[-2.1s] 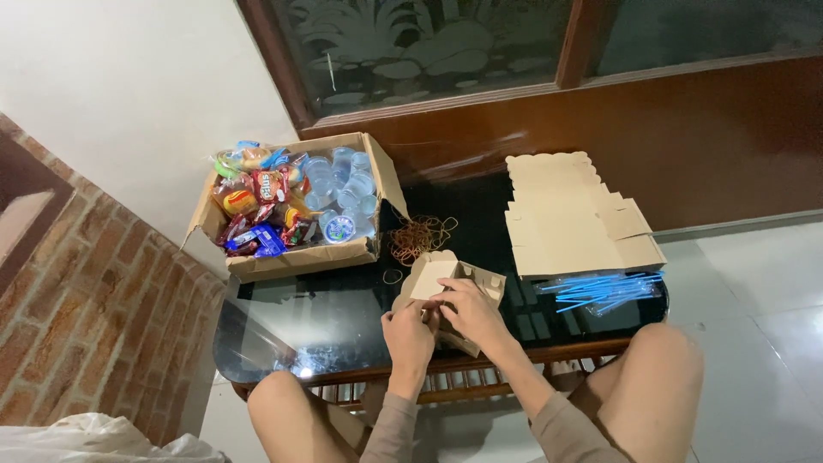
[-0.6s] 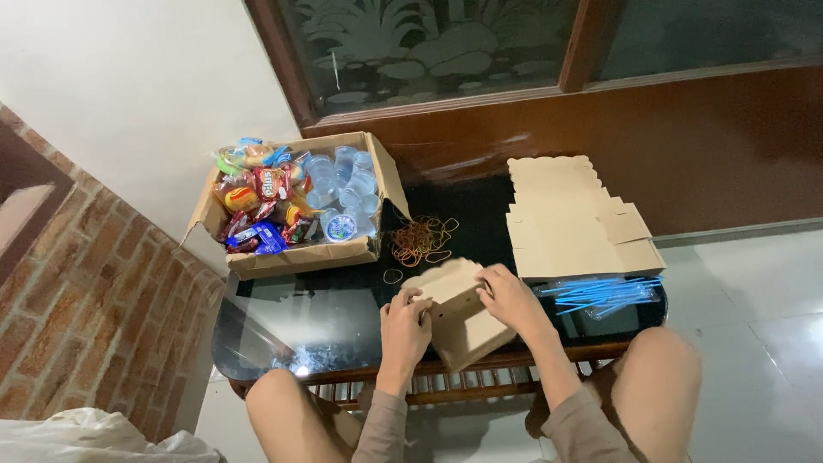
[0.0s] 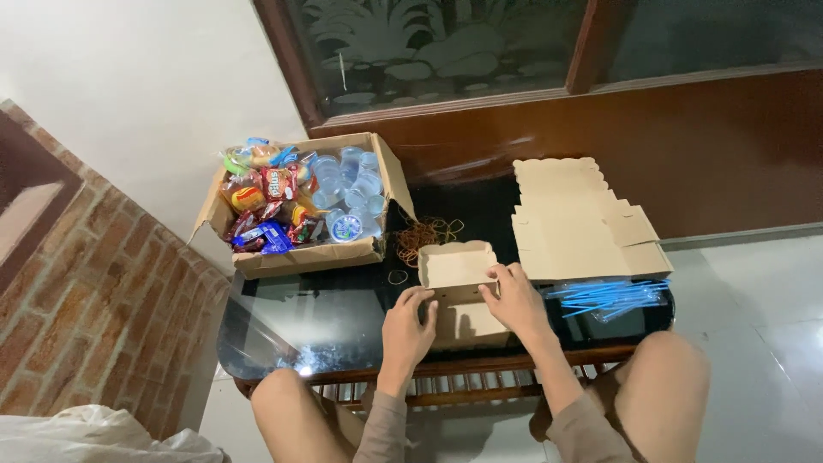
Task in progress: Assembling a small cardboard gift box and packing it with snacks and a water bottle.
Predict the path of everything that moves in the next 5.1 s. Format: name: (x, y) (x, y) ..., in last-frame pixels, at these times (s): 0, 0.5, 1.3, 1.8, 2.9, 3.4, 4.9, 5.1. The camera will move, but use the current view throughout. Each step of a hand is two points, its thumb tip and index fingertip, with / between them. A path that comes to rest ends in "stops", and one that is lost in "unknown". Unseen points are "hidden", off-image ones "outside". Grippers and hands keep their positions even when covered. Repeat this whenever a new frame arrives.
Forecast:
sealed plastic water cup: (346, 229) (346, 229) (352, 216) (449, 252) (481, 295) (479, 300) stops
left hand: (435, 304)/(435, 295) (341, 239)/(343, 240) (350, 238)/(335, 212) (445, 293)/(433, 253) (490, 314)/(476, 278) (493, 320)/(477, 293) (305, 215)/(292, 203) (309, 220)/(306, 214)
right hand: (483, 288)/(489, 280) (407, 251)/(388, 240) (356, 236)/(362, 210) (444, 274)/(449, 248) (486, 280)/(478, 281) (485, 286)/(478, 287) (324, 232)/(327, 221) (301, 216)/(298, 219)

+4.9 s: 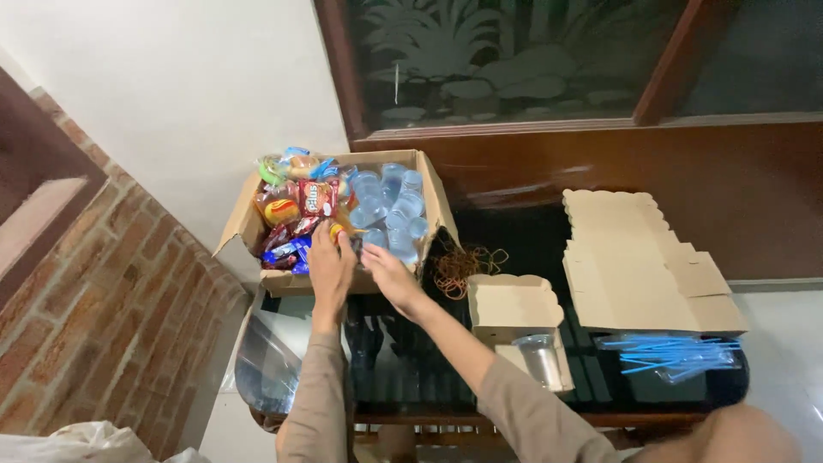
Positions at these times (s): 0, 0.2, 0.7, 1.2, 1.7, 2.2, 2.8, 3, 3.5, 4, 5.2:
red snack packet: (352, 244) (350, 245) (381, 243) (520, 340) (516, 354) (513, 351) (509, 350) (507, 353) (502, 355) (503, 358) (503, 363)
left hand: (343, 236)/(329, 221) (345, 241)/(341, 232) (409, 270)/(400, 239) (506, 351)/(508, 313) (500, 350)/(499, 330) (498, 353)/(501, 327) (499, 362)/(498, 335) (494, 360)/(492, 341) (489, 360)/(486, 346) (494, 370)/(486, 363) (509, 381)/(496, 373)
right hand: (363, 256)/(364, 243) (337, 236)/(331, 237) (397, 232)/(391, 236) (527, 330)/(512, 312) (517, 340)/(504, 326) (518, 348)/(511, 339) (515, 359)/(522, 324) (516, 360)/(524, 347) (517, 359)/(517, 349) (515, 362)/(513, 357) (516, 385)/(514, 380)

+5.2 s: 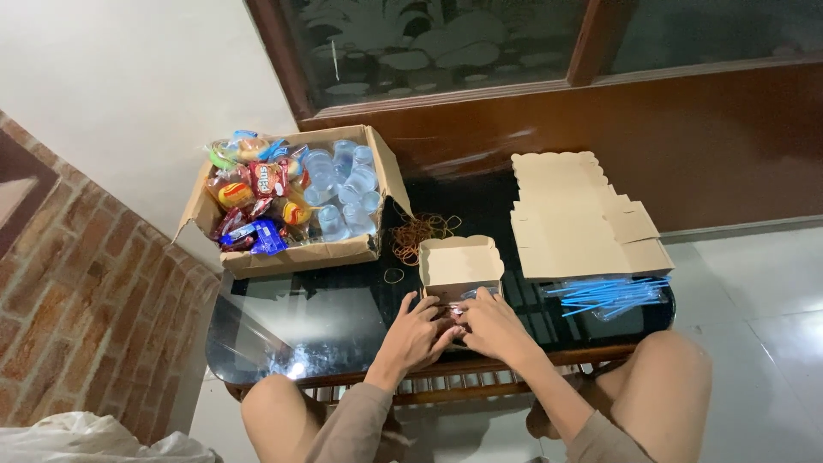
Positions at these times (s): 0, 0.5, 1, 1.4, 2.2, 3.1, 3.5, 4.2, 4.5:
blue snack packet: (267, 237) (267, 237) (267, 237) (267, 237) (267, 240) (443, 311) (443, 308) (453, 304) (456, 303)
left hand: (456, 332)/(447, 327) (456, 331)/(445, 326) (398, 277)/(414, 274) (280, 254)/(283, 242) (260, 260)/(270, 252) (452, 321)/(449, 308) (438, 312)/(438, 300) (429, 300)/(436, 288) (429, 301)/(431, 289)
right hand: (464, 335)/(464, 332) (466, 336)/(464, 332) (434, 294)/(435, 303) (337, 261)/(333, 257) (288, 258)/(275, 247) (450, 309)/(442, 298) (455, 304)/(444, 295) (472, 299)/(467, 284) (474, 301)/(470, 287)

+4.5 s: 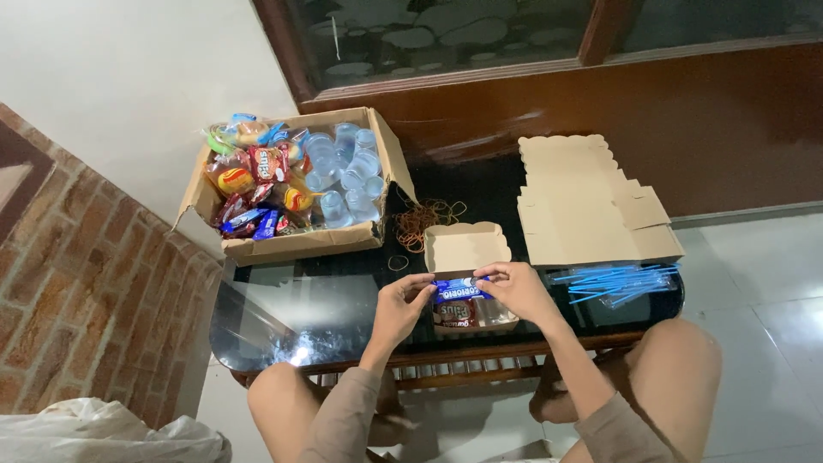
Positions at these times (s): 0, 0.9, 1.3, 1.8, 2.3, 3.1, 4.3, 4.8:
blue snack packet: (459, 291) (459, 313) stops
blue drinking straw: hidden hidden hidden hidden hidden hidden (569, 245) (471, 294)
left hand: (432, 289)/(434, 277) (443, 311)/(435, 311) (447, 313)/(432, 317) (448, 313)/(437, 317) (520, 326)/(516, 325) (575, 338)/(563, 303) (505, 330)/(510, 322) (453, 299)/(460, 287)
right hand: (478, 288)/(474, 275) (475, 303)/(472, 303) (467, 309)/(473, 304) (469, 298)/(474, 303) (638, 249)/(631, 255) (606, 293)/(610, 280) (593, 253)/(580, 254) (490, 299)/(485, 301)

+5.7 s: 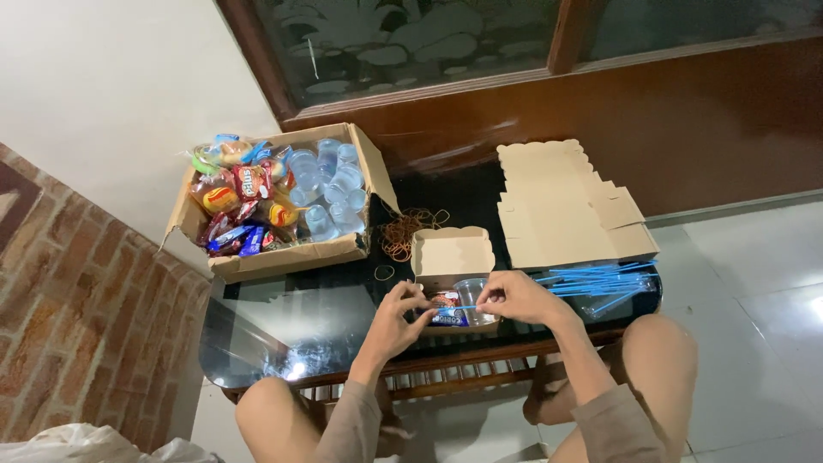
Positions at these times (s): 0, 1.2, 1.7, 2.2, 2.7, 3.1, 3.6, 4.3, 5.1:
small cardboard gift box: (455, 282) (455, 281) (455, 279) (455, 281) (455, 282) (457, 285) (457, 295) stops
left hand: (434, 312)/(431, 310) (427, 294)/(433, 284) (429, 295)/(424, 278) (414, 285)/(414, 275) (411, 283)/(413, 268) (410, 286)/(391, 263) (426, 295)/(414, 266) (414, 296)/(417, 275) (408, 301)/(414, 270)
right hand: (482, 310)/(481, 310) (477, 282)/(488, 275) (477, 280)/(497, 261) (494, 264)/(495, 274) (494, 268)/(499, 284) (491, 271)/(490, 259) (497, 289)/(483, 265) (507, 292)/(475, 265) (504, 300)/(474, 268)

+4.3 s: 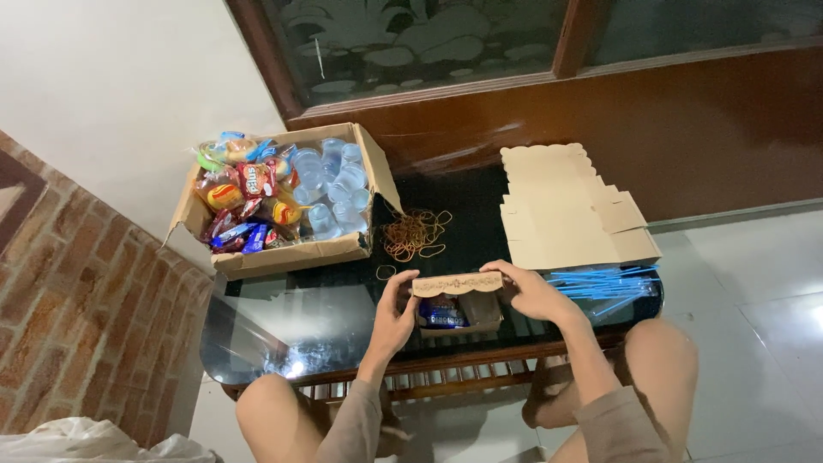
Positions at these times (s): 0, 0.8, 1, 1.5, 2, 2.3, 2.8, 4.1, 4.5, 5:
left hand: (416, 297)/(418, 277) (409, 302)/(416, 272) (416, 323)/(422, 292) (427, 337)/(432, 289) (430, 335)/(432, 285) (436, 334)/(438, 283) (431, 333)/(435, 288) (423, 332)/(436, 289) (422, 332)/(435, 286) (429, 333)/(433, 288)
right hand: (509, 295)/(476, 268) (505, 304)/(476, 271) (499, 317)/(471, 273) (491, 334)/(468, 278) (494, 334)/(475, 279) (485, 326)/(475, 281) (492, 334)/(472, 279) (484, 328)/(478, 284) (492, 329)/(473, 282) (486, 332)/(471, 283)

